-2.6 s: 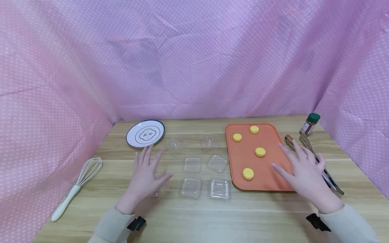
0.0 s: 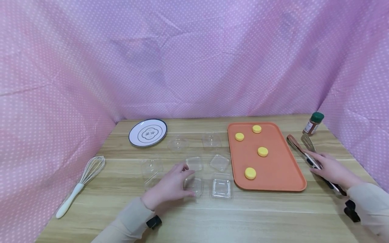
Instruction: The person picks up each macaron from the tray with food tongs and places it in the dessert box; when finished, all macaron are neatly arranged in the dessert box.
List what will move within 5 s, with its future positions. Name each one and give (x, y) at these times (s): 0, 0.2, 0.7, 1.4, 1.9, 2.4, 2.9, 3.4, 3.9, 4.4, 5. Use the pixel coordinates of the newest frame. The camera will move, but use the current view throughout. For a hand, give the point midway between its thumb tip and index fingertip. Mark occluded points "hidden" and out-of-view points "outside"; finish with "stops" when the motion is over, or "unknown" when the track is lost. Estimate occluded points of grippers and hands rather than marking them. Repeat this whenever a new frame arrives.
metal food tongs: (316, 161) (315, 161) (316, 161) (317, 159) (309, 160) (299, 162) (289, 169) (283, 174) stops
right hand: (309, 161) (309, 160) (314, 160) (317, 158) (308, 165) (297, 167) (288, 175) (280, 181) (277, 184) (276, 182) (278, 177)

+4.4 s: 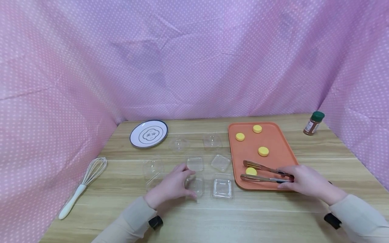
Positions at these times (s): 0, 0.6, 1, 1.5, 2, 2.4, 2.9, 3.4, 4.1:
metal food tongs: (282, 175) (282, 174) (281, 173) (277, 170) (267, 167) (257, 166) (244, 168) (235, 170) (230, 173)
yellow macaron: (251, 173) (250, 172) (248, 170) (244, 167) (234, 164) (226, 164) (212, 168) (204, 172) (200, 176)
right hand: (277, 181) (279, 177) (278, 176) (273, 174) (263, 170) (253, 170) (240, 172) (231, 173) (225, 176)

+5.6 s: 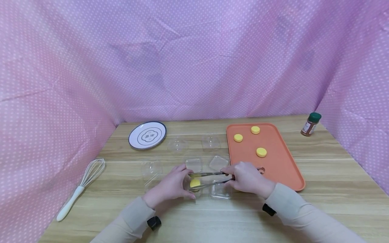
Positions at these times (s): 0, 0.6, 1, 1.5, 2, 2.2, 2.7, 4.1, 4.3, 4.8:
metal food tongs: (226, 178) (230, 175) (240, 173) (255, 171) (266, 170) (271, 171) (282, 171) (292, 163) (295, 160) (295, 156)
left hand: (193, 188) (193, 188) (193, 188) (193, 187) (199, 180) (203, 179) (215, 182) (218, 188) stops
right hand: (220, 182) (226, 180) (235, 177) (250, 175) (261, 175) (267, 175) (277, 174) (289, 167) (290, 162) (291, 159)

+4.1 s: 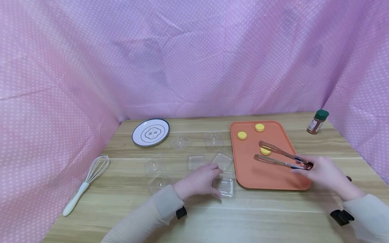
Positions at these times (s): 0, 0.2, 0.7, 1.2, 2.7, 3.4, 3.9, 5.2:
metal food tongs: (298, 162) (300, 159) (301, 155) (299, 155) (297, 157) (295, 156) (294, 154) (288, 168)
yellow macaron: (266, 150) (266, 150) (266, 150) (266, 150) (265, 149) (262, 150) (260, 147) (250, 163)
right hand: (294, 166) (296, 161) (296, 158) (293, 158) (291, 162) (290, 158) (290, 156) (283, 170)

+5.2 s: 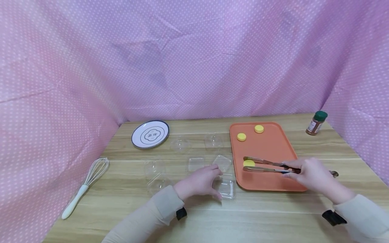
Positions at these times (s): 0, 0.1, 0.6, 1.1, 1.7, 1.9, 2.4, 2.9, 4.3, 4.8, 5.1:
metal food tongs: (288, 169) (286, 170) (279, 175) (269, 180) (264, 182) (264, 182) (262, 182) (262, 182) (264, 182) stops
yellow macaron: (249, 164) (248, 165) (241, 173) (233, 180) (228, 184) (227, 184) (227, 183) (223, 187) (226, 186) stops
right hand: (283, 171) (281, 172) (275, 178) (266, 184) (260, 186) (259, 186) (258, 185) (258, 185) (260, 187) (260, 183) (261, 184)

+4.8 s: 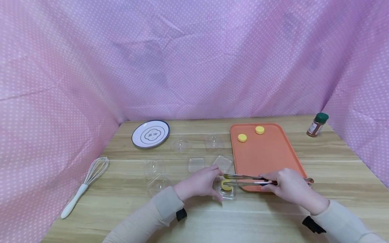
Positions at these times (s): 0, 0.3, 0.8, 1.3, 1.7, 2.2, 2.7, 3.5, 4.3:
left hand: (222, 191) (222, 191) (222, 191) (222, 191) (222, 191) (222, 189) (212, 169) (192, 161) (193, 163)

